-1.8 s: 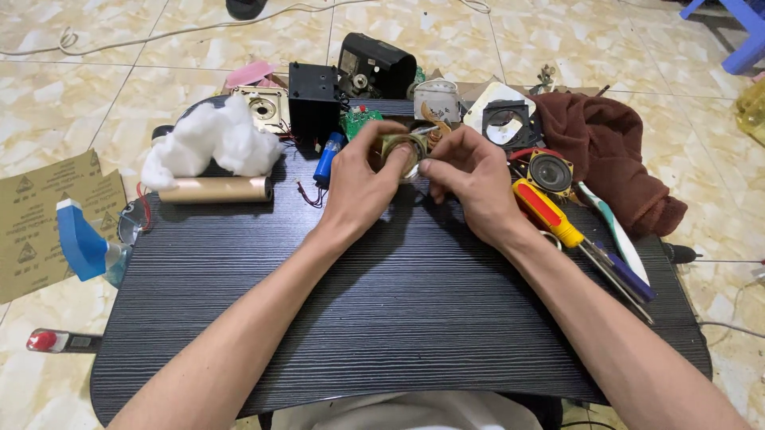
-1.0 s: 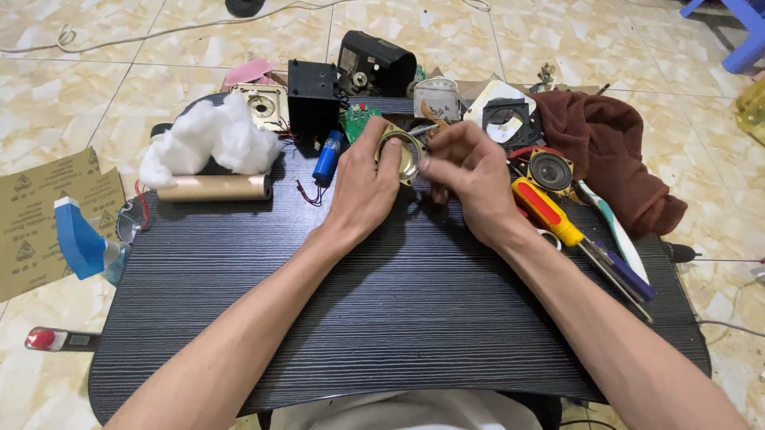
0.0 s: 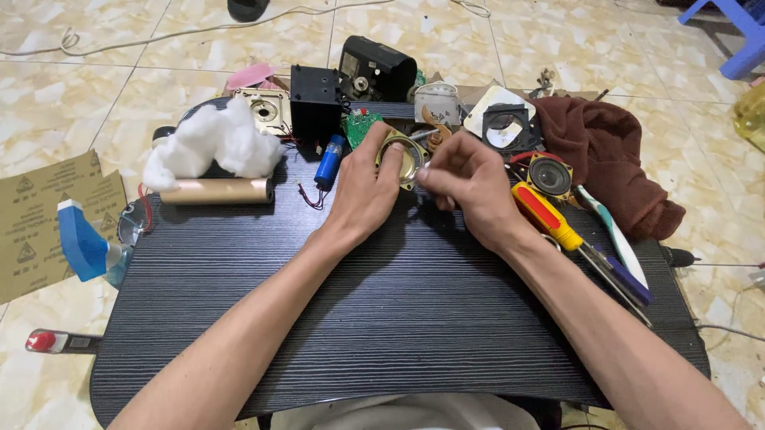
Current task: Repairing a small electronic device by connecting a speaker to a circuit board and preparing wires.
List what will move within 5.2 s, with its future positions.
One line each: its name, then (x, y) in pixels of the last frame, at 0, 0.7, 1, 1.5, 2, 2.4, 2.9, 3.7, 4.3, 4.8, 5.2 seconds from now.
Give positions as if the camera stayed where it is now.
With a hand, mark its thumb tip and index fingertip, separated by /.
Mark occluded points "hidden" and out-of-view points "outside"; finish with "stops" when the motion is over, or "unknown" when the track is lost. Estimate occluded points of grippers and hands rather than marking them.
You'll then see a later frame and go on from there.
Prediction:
right hand: (415, 174)/(431, 164) (413, 178)/(429, 168) (411, 178)/(427, 168) (417, 167)/(432, 159) (420, 168)/(434, 161) (415, 166)/(430, 160) (418, 165)/(434, 158) (410, 172)/(426, 164) (412, 171)/(429, 161) (422, 168)/(427, 154) (410, 176)/(412, 161)

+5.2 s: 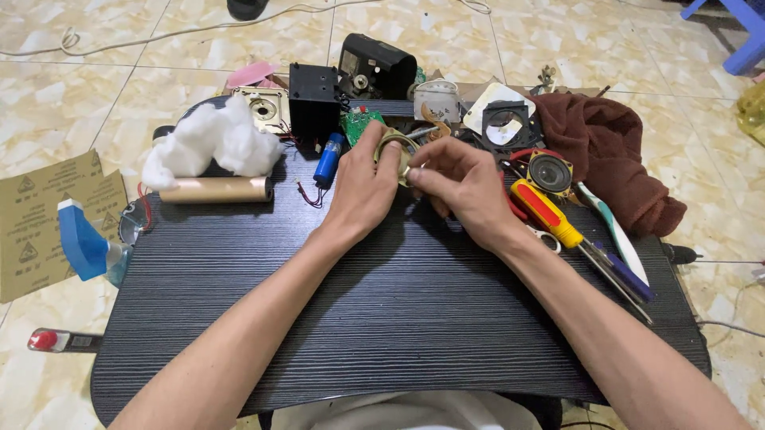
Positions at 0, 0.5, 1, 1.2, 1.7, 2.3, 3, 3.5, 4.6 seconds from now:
small dark sandpaper piece: (408, 170) (415, 156) (416, 156) (417, 154) (407, 167) stops
right hand: (409, 175)/(411, 160) (415, 160)/(417, 145) (417, 161)/(419, 145) (418, 159)/(421, 145) (406, 173)/(407, 157) (406, 173)/(409, 156) (405, 174)/(405, 156) (412, 171)/(408, 157) (410, 169)/(407, 153)

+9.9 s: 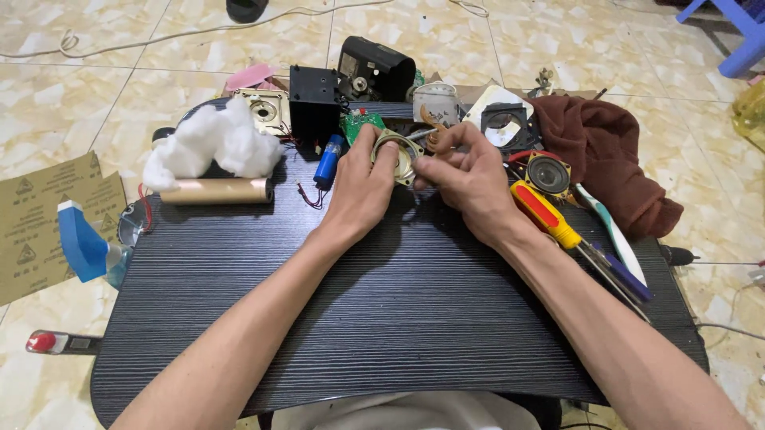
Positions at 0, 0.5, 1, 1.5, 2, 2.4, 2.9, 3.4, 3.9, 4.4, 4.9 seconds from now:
small dark sandpaper piece: (416, 159) (414, 162) (410, 173) (409, 176) (411, 173) (408, 174) (408, 173) (408, 173) (407, 171) (408, 170) (412, 164)
right hand: (418, 162)/(436, 147) (410, 168)/(426, 152) (406, 177)/(421, 164) (404, 180)/(419, 168) (408, 177)/(420, 167) (403, 181)/(418, 171) (404, 178)/(418, 168) (404, 177)/(418, 168) (405, 176)/(418, 166) (408, 172)/(422, 165) (410, 170)/(424, 160)

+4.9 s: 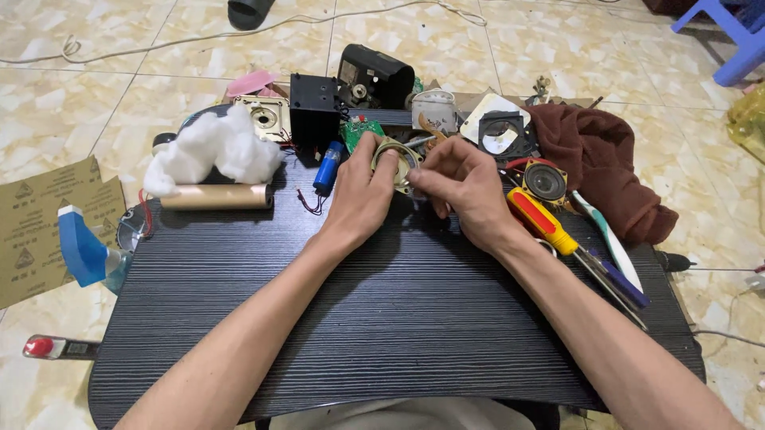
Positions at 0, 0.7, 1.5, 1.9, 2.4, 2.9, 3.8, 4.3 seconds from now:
right hand: (409, 176)/(423, 167) (408, 179)/(423, 165) (405, 181)/(419, 171) (416, 167)/(428, 163) (415, 167)/(427, 163) (409, 174)/(423, 167) (410, 167)/(430, 153) (409, 168)/(428, 156)

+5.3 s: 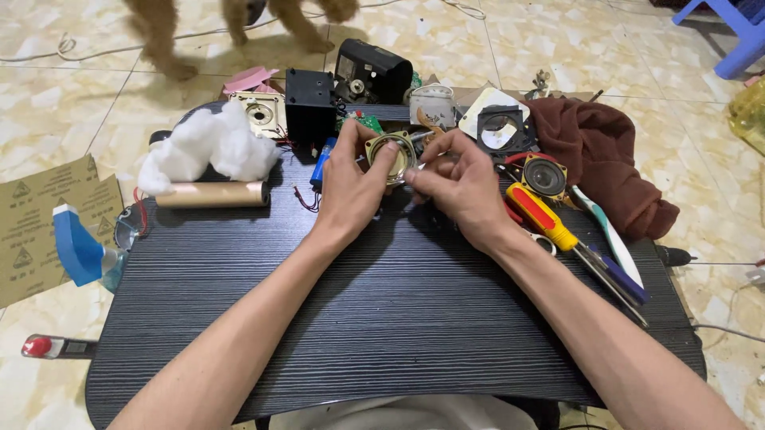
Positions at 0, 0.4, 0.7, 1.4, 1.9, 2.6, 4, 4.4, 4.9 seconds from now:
small brass-framed speaker: (391, 158) (390, 158) (390, 158) (389, 158) (390, 158) (391, 159) (389, 150) (376, 154) (354, 148)
small dark sandpaper piece: (409, 171) (413, 160) (405, 172) (411, 160) (426, 145) (422, 151) (419, 165) (416, 178) (416, 177)
left hand: (388, 145)/(380, 142) (388, 146)/(379, 144) (387, 145)/(377, 144) (386, 143)/(376, 144) (388, 145)/(375, 143) (388, 160)/(389, 148) (376, 150)/(375, 135) (361, 145)/(365, 121) (343, 147)/(346, 117)
right hand: (406, 176)/(421, 156) (411, 162)/(429, 148) (402, 175)/(419, 160) (408, 161)/(422, 154) (425, 149)/(435, 139) (423, 160)/(429, 131) (422, 170)/(417, 160) (417, 182)/(409, 173) (417, 183)/(407, 174)

